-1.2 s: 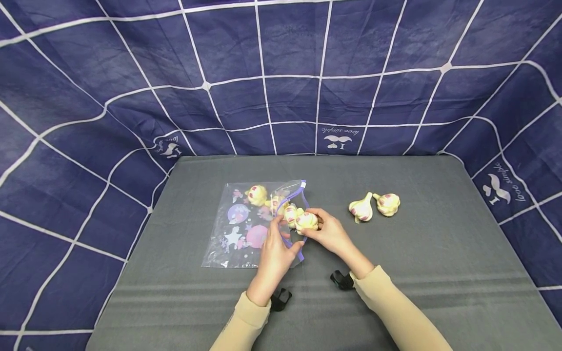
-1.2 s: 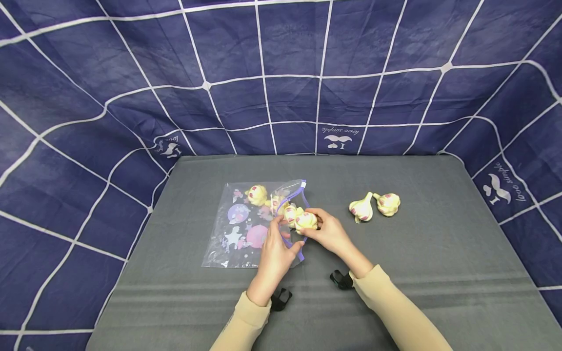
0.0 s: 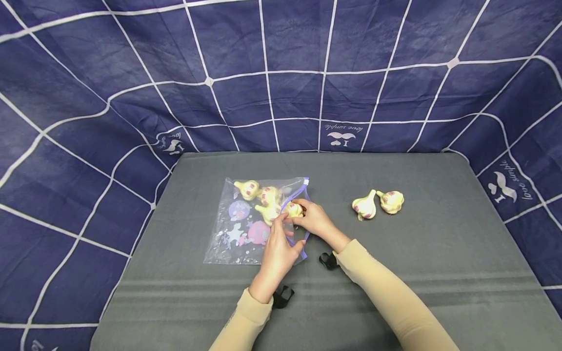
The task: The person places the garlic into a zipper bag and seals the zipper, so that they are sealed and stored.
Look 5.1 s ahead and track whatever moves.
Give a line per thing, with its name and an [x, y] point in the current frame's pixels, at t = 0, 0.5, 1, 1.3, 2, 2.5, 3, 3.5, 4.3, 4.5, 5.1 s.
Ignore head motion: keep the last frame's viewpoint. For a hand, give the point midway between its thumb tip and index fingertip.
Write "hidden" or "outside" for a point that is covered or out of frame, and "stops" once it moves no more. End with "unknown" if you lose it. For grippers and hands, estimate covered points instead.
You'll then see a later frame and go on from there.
right hand: [287, 212] [288, 208] [289, 209] [302, 202] [359, 182] [387, 178] [406, 182] [403, 190] [398, 194] [396, 195] [392, 198]

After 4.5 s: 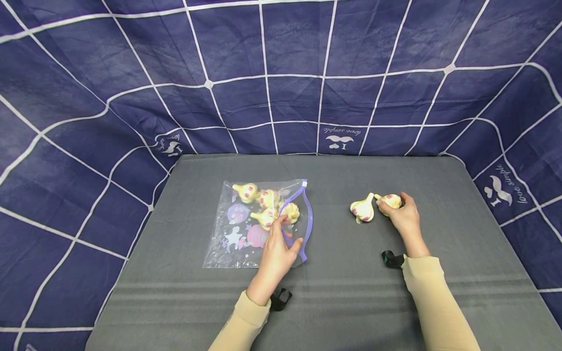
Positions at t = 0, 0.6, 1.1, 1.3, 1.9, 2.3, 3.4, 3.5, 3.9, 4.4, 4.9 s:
garlic bulb: [390, 204] [391, 203] [394, 202] [397, 198] [391, 184] [381, 181] [314, 215] [313, 216] [307, 221] [300, 223] [297, 220]
right hand: [393, 198] [390, 201] [394, 199] [396, 194] [387, 180] [377, 178] [307, 215] [306, 217] [300, 222] [294, 224] [289, 220]

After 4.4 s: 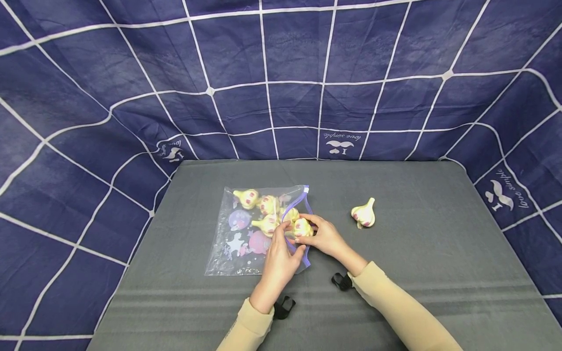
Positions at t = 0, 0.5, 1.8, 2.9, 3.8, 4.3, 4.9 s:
garlic bulb: [301, 228] [297, 225] [288, 218] stops
right hand: [295, 229] [289, 225] [297, 214] [374, 194] [366, 208] [363, 211] [362, 212]

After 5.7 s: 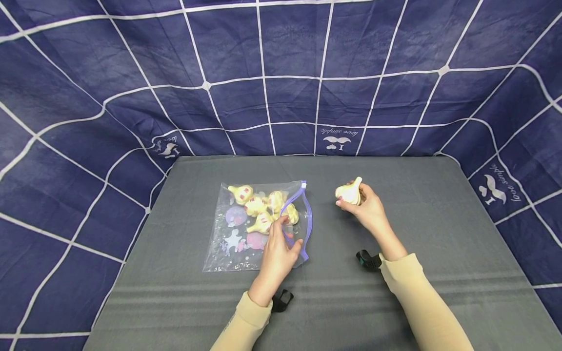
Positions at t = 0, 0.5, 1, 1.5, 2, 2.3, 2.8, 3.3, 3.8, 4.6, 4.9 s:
garlic bulb: [349, 193] [326, 193] [308, 211] [306, 218] [300, 226] [298, 226] [296, 224] [291, 223] [278, 219] stops
right hand: [343, 193] [319, 194] [302, 211] [300, 221] [294, 228] [293, 228] [289, 225] [290, 229] [279, 220] [290, 218] [297, 215]

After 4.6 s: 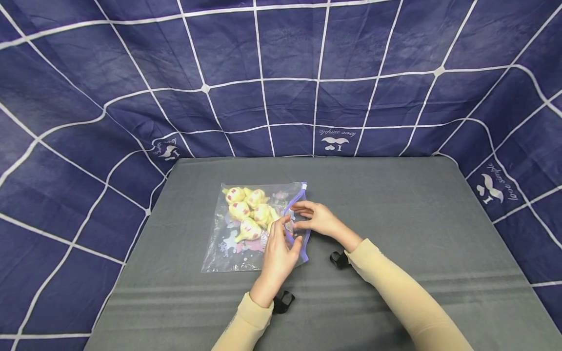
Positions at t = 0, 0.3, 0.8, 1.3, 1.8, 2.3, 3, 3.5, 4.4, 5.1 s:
clear zipper bag with purple seal: [258, 227] [258, 227] [259, 227] [258, 226] [259, 226] [259, 225] [259, 226] [259, 226] [265, 227] [270, 231]
left hand: [292, 230] [292, 230] [293, 230] [295, 231] [296, 229] [296, 231] [306, 280] [311, 268] [319, 273] [327, 276]
right hand: [289, 218] [295, 215] [314, 197] [319, 187] [302, 188] [300, 192] [301, 190] [302, 190] [308, 188] [310, 190]

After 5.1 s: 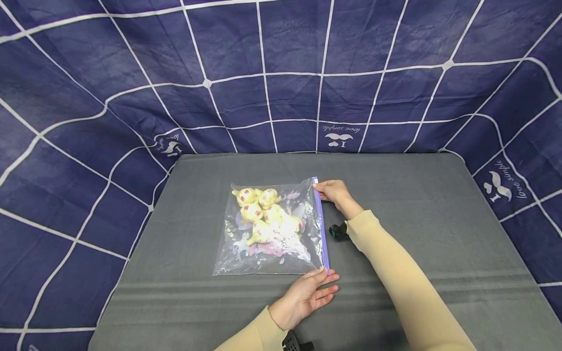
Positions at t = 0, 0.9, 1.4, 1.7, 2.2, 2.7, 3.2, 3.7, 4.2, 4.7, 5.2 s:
left hand: [330, 275] [315, 249] [302, 174] [306, 171] [311, 182] stops
right hand: [313, 187] [313, 187] [313, 191] [315, 197] [315, 200] [314, 196] [315, 182] [314, 183] [311, 186] stops

